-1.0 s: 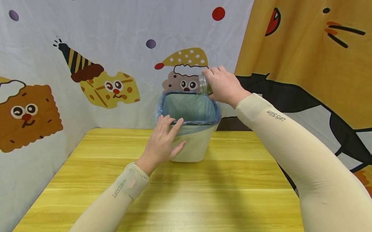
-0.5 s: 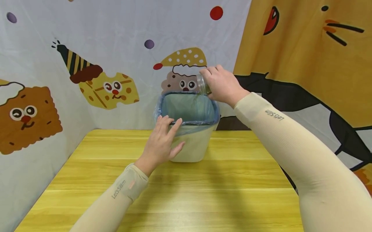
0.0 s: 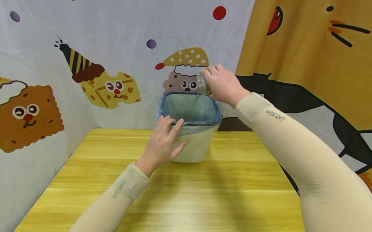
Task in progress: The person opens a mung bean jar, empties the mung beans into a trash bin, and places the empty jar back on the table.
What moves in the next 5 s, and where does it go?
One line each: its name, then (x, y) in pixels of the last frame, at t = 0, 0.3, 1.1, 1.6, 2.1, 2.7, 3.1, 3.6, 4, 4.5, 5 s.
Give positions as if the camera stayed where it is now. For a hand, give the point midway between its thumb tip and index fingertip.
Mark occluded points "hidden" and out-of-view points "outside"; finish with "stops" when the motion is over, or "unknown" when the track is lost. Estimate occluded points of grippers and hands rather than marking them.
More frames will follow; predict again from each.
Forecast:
small clear glass jar: (207, 84) (205, 84) (204, 84) (203, 85) (201, 84) (194, 87) (189, 92) (196, 89) (235, 87) (258, 124) (247, 141)
right hand: (206, 83) (205, 83) (204, 84) (203, 81) (199, 75) (189, 89) (186, 98) (195, 86) (234, 87) (257, 123) (247, 141)

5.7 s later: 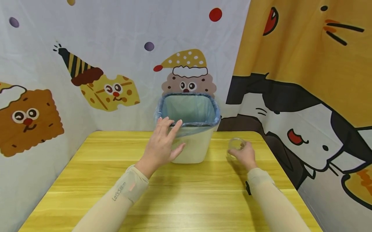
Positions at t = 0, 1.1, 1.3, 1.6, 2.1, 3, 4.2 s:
small clear glass jar: (236, 146) (232, 146) (231, 146) (230, 146) (230, 147) (227, 145) (226, 147)
left hand: (184, 133) (184, 133) (185, 139) (188, 175) (187, 195) (187, 203) (181, 204)
right hand: (237, 146) (233, 147) (232, 146) (230, 146) (231, 147) (227, 146) (235, 154)

